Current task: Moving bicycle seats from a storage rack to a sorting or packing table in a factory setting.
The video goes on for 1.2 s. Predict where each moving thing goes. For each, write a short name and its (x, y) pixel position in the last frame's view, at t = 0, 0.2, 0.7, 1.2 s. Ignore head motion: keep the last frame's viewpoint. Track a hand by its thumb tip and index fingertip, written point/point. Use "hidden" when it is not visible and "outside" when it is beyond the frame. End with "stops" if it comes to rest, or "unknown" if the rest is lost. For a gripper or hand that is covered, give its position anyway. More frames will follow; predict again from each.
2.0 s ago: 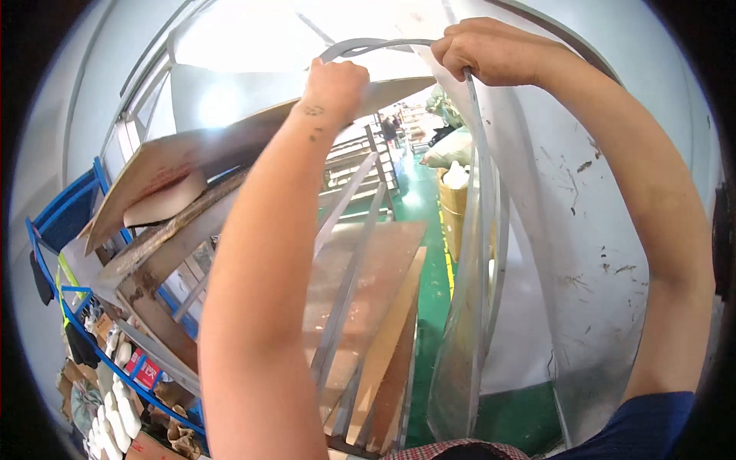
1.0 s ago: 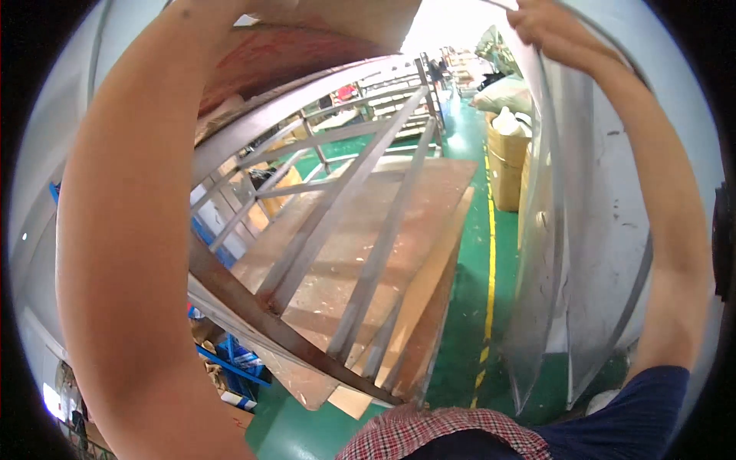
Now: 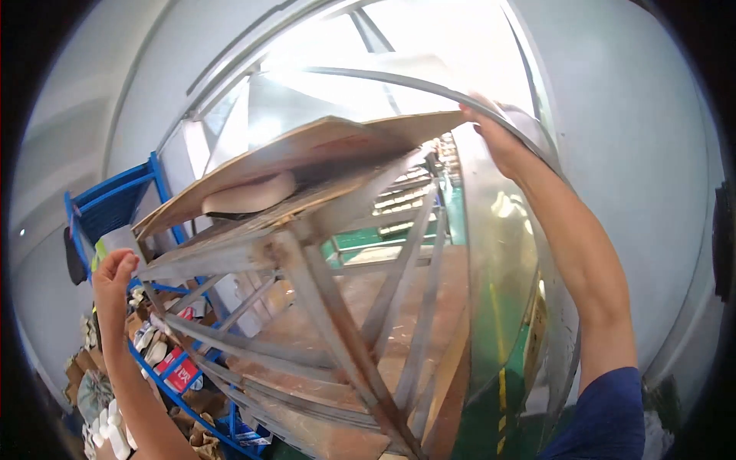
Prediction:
grey metal wheeled rack: (322, 310) (322, 310) (322, 310) (337, 308)
stack of plywood sheets: (305, 149) (305, 149) (305, 149) (277, 164)
clear plastic strip curtain: (506, 253) (498, 249) (469, 243) (469, 243)
left hand: (136, 257)/(140, 253) (160, 172)/(165, 159) (138, 201)/(153, 183) (175, 214)/(175, 188)
right hand: (464, 107)/(456, 106) (446, 105)/(434, 106) (559, 189)/(532, 156) (253, 180)/(249, 150)

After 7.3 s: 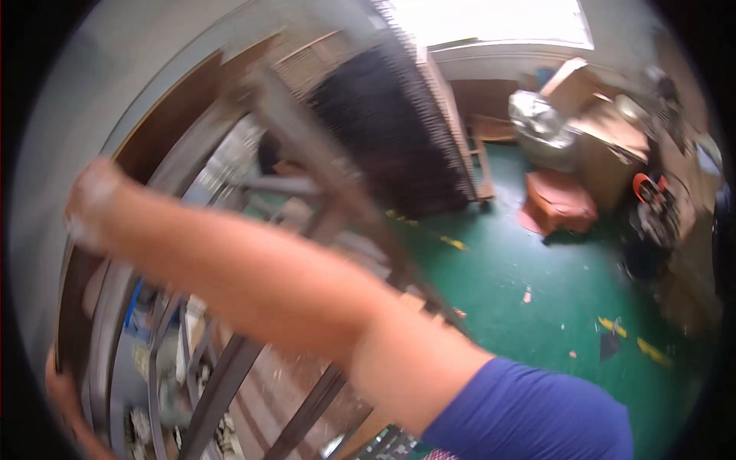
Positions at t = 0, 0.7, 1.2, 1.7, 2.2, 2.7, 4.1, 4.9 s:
white bicycle seat: hidden (117, 267) (117, 267) (117, 244) (123, 250) (115, 262) hidden hidden
grey metal wheeled rack: (259, 333) (293, 360) (296, 372) stops
stack of plywood sheets: (121, 172) (99, 250) (91, 248) (94, 212) (89, 217) (89, 206) (128, 279) (128, 279)
left hand: (62, 354)/(51, 344) (68, 337)/(63, 352) (75, 377)/(64, 378) (101, 247)/(92, 278) (82, 246)/(73, 268) (87, 247)/(83, 291) unknown
right hand: (102, 236)/(94, 225) (139, 142)/(134, 139) (129, 153)/(134, 137) (128, 125)/(135, 106) (118, 124)/(125, 104) (113, 131)/(125, 108) outside outside

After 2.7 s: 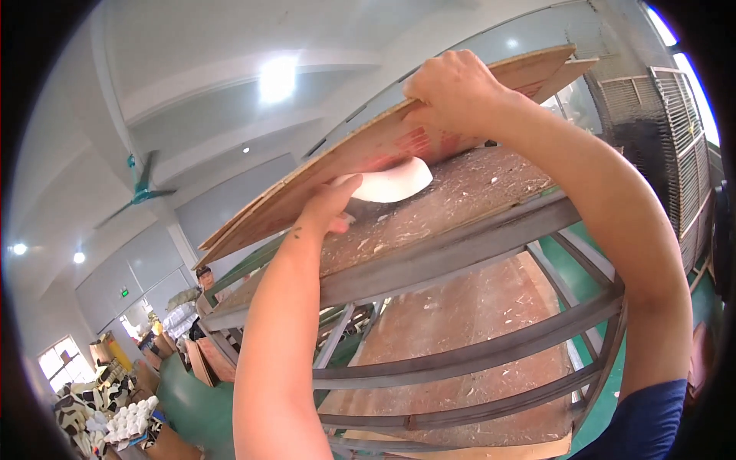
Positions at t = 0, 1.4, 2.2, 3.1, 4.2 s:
white bicycle seat: (385, 183) (175, 389) outside outside outside
stack of plywood sheets: (379, 140) (387, 208) (387, 208) hidden hidden
left hand: (364, 177)/(343, 191) outside outside outside outside
right hand: (416, 124)/(431, 106) (333, 457)/(319, 441) outside outside outside

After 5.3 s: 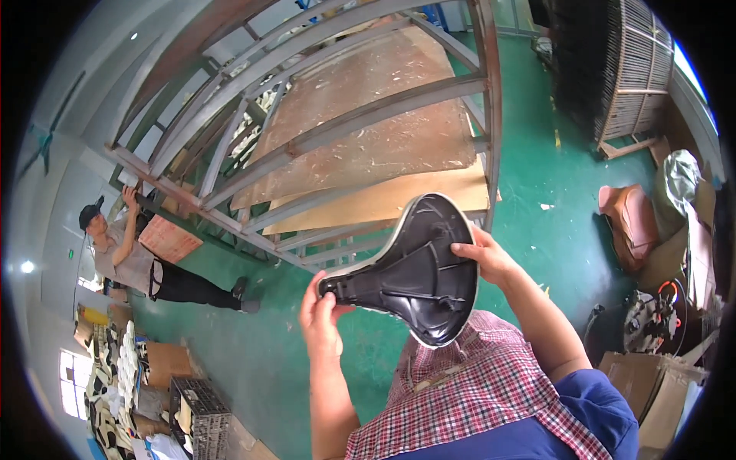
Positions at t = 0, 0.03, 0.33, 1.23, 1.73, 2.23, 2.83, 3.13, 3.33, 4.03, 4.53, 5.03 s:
white bicycle seat: (416, 274) (415, 277) (401, 283) (383, 252) (376, 242) (368, 250) (365, 243) (360, 242) (360, 240) (339, 257) (272, 314) (201, 391)
left hand: (335, 295)/(326, 270) (329, 296)/(321, 273) (308, 300)/(302, 275) (312, 303)/(293, 278) (303, 317)/(281, 287) (304, 328)/(280, 292) (356, 325)/(342, 286) (362, 330)/(338, 288) (362, 328)/(338, 286) (351, 343)/(326, 306) (295, 386)/(277, 356) (232, 437)/(231, 411)
right hand: (455, 248)/(446, 220) (451, 251)/(443, 222) (438, 263)/(426, 238) (451, 277)/(447, 219) (449, 289)/(431, 223) (434, 299)/(422, 226) (443, 233)/(445, 226) (438, 226)/(440, 219) (442, 221)/(442, 217) (421, 235)/(423, 233) (338, 287)/(343, 285) (256, 417)/(254, 404)

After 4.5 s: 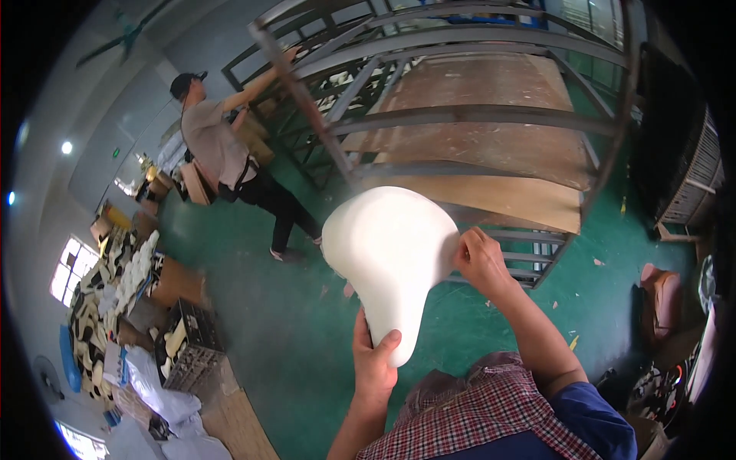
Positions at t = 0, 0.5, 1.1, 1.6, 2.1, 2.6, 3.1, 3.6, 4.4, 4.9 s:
white bicycle seat: (390, 253) (242, 318) (195, 344) (189, 380) (166, 402) outside outside outside (117, 458) outside
left hand: (399, 333)/(375, 299) (259, 379)/(267, 350) (213, 384)/(196, 377) (184, 410)/(164, 406) (171, 422)/(156, 424) outside outside outside outside outside
right hand: (459, 249)/(466, 248) (303, 363)/(300, 349) (231, 380)/(223, 365) (196, 367)/(194, 375) (180, 401)/(173, 401) outside (153, 455)/(149, 455) (140, 449)/(135, 447) (124, 449)/(127, 457) (133, 451)/(134, 456)

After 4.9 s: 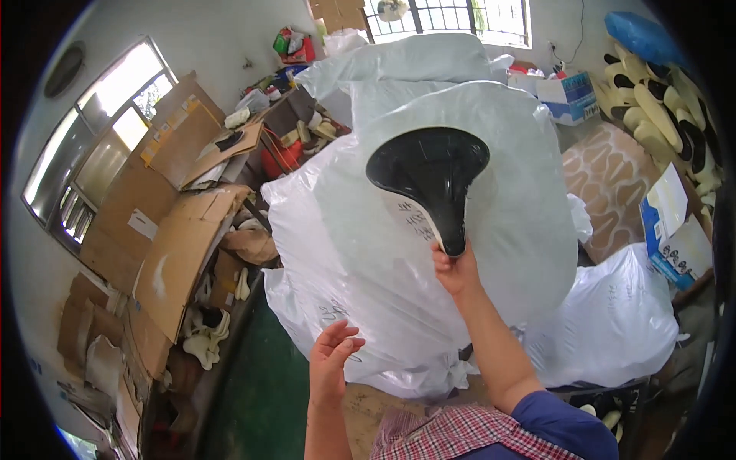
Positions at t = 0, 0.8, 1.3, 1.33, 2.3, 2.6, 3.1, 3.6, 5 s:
white bicycle seat: (432, 175) hidden outside outside hidden hidden hidden hidden outside
left hand: (351, 342)/(346, 321) (310, 415)/(306, 408) (348, 384)/(344, 379) (347, 384)/(343, 379) outside outside outside outside outside
right hand: (465, 229)/(440, 235) (450, 148)/(457, 116) (448, 150)/(468, 115) (449, 148)/(469, 114) (352, 412)/(347, 414) outside outside outside outside

